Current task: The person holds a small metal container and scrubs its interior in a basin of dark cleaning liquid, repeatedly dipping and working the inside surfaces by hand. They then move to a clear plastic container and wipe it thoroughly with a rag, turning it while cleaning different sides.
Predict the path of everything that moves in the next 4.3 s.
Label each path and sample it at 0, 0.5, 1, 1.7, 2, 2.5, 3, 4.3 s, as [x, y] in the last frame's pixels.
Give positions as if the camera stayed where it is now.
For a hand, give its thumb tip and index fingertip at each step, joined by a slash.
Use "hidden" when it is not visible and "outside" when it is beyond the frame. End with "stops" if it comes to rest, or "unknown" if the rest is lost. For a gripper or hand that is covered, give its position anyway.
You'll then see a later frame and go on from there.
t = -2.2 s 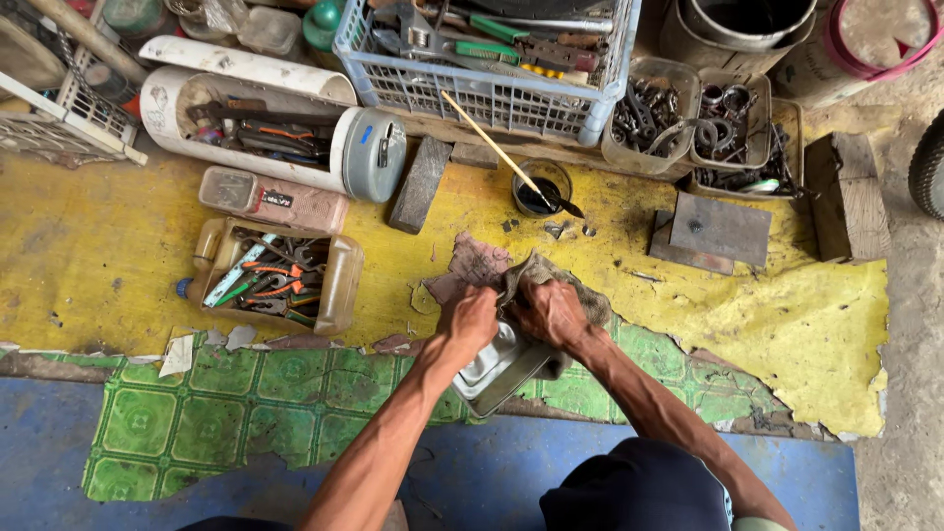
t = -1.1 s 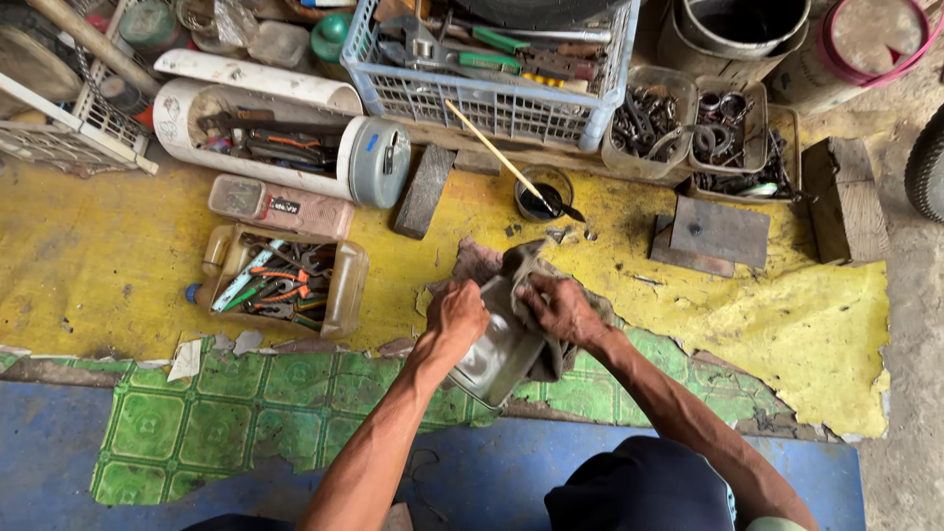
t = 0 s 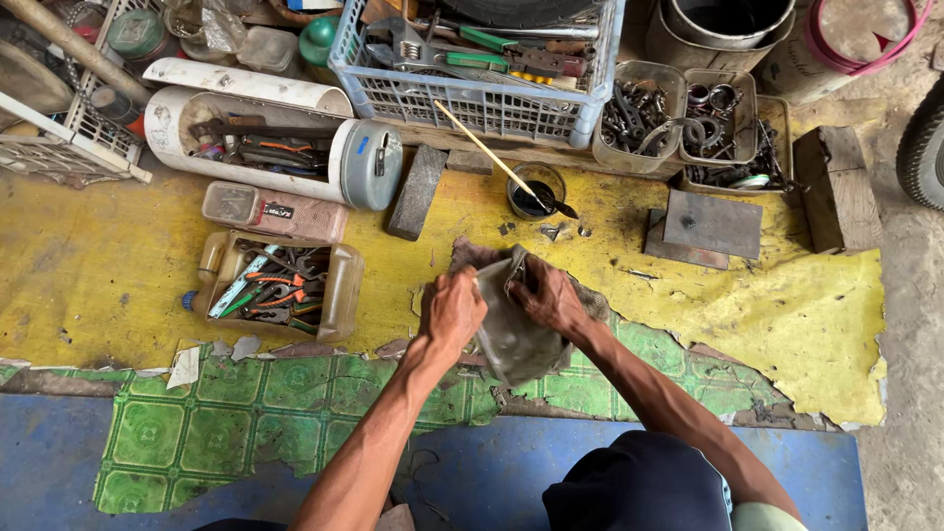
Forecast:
clear rectangular plastic container: [516, 327] [512, 350] [491, 318] [493, 325] [490, 309] [488, 311] [507, 331] [509, 337]
left hand: [471, 301]/[473, 286] [479, 305]/[480, 297] [462, 285]/[463, 280] [466, 304]/[469, 279] [451, 283]/[449, 287] [454, 291]/[453, 288] [474, 302]/[484, 298] [478, 320]/[473, 318]
right hand: [502, 279]/[513, 270] [487, 291]/[498, 286] [507, 302]/[514, 283] [516, 286]/[510, 274] [560, 244]/[548, 257] [540, 277]/[520, 259] [515, 280]/[520, 270] [521, 284]/[532, 290]

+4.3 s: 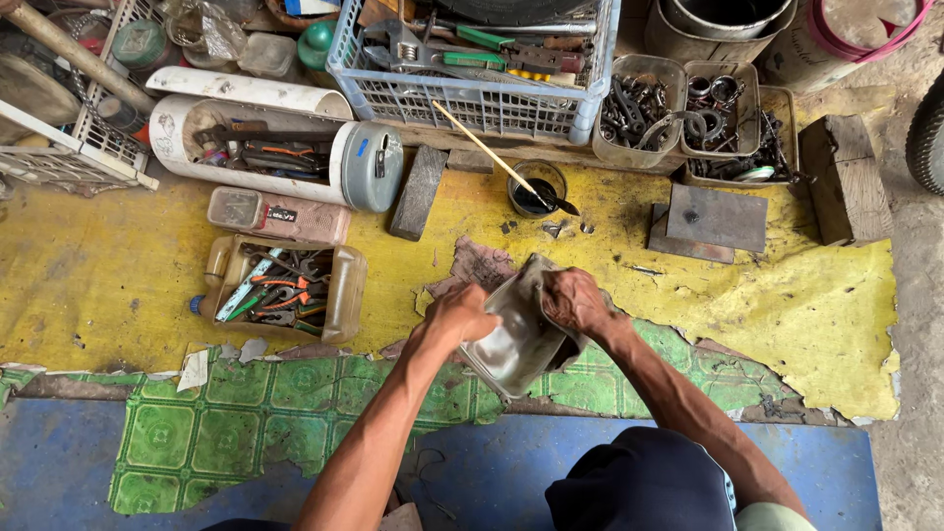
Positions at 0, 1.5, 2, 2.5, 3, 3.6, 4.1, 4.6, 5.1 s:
clear rectangular plastic container: [513, 336] [517, 323] [511, 326] [497, 311] [454, 291] [474, 287] [499, 304] [528, 328] [516, 305]
dirty grey-brown rag: [566, 310] [561, 304] [549, 308] [553, 309] [542, 296] [584, 292] [556, 284] [532, 265] [528, 273]
left hand: [482, 319]/[478, 318] [492, 291]/[488, 280] [488, 287]/[482, 269] [472, 279]/[473, 269] [419, 253]/[408, 246] [441, 249]/[426, 230] [475, 269]/[464, 242] [506, 289]/[497, 260] [495, 279]/[485, 257]
right hand: [525, 282]/[536, 289] [523, 273]/[526, 255] [521, 268]/[527, 253] [512, 309]/[527, 268] [591, 302]/[600, 279] [640, 257]/[614, 254] [556, 278]/[540, 247] [525, 261]/[532, 265] [524, 287]/[532, 269]

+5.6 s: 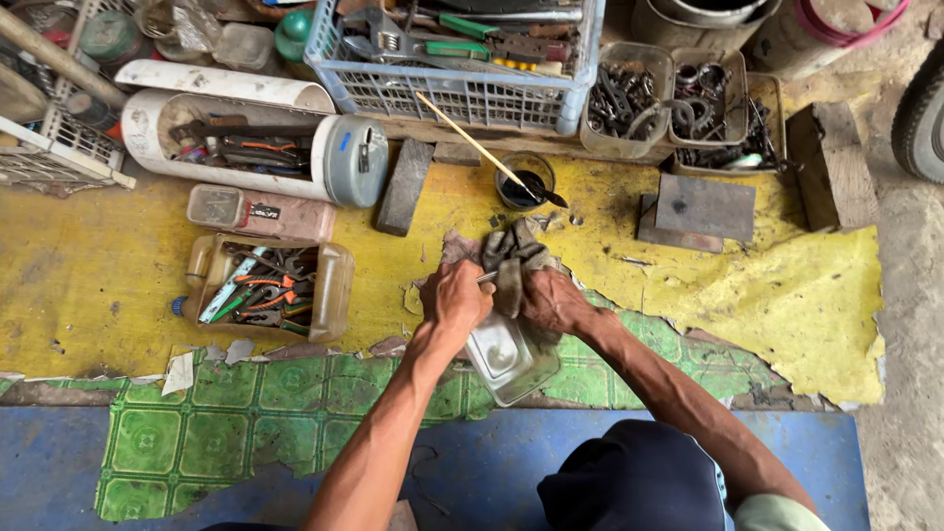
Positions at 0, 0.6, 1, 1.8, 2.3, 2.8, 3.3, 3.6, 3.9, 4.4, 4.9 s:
clear rectangular plastic container: [509, 347] [499, 328] [494, 321] [506, 348] [501, 345] [504, 338] [494, 326] [499, 332] [482, 313] [499, 327] [507, 335]
left hand: [484, 285]/[479, 279] [467, 279]/[468, 277] [458, 279]/[453, 277] [470, 298]/[469, 294] [469, 295]/[458, 289] [463, 294]/[461, 288] [459, 295]/[456, 288] [460, 295]/[458, 285] [437, 282]/[440, 276] [449, 295]/[451, 291] [465, 277]/[464, 278]
right hand: [506, 292]/[513, 289] [511, 307]/[524, 304] [512, 302]/[532, 308] [494, 292]/[500, 285] [500, 323]/[495, 304] [498, 307]/[489, 279] [505, 314]/[488, 284] [498, 302]/[505, 295] [507, 321]/[501, 300] [508, 292]/[494, 266] [491, 275]/[500, 276]

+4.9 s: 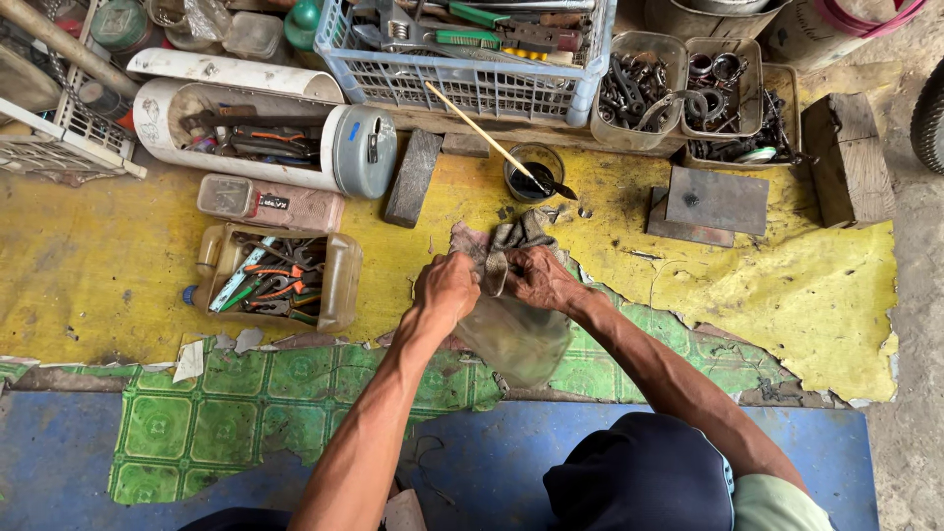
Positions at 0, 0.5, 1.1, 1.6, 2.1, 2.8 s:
clear rectangular plastic container: [513, 327] [488, 287] [484, 325] [499, 322] stops
dirty grey-brown rag: [519, 248] [535, 261] [524, 251] stops
left hand: [471, 268]/[471, 270] [449, 264]/[439, 244] [473, 301]/[466, 300] [479, 309]/[473, 303] [471, 299]/[466, 289] [477, 301]/[474, 293]
right hand: [498, 267]/[507, 268] [526, 278]/[522, 279] [521, 277]/[530, 282] [513, 271]/[534, 274] [521, 283]/[522, 266] [505, 267]/[517, 267]

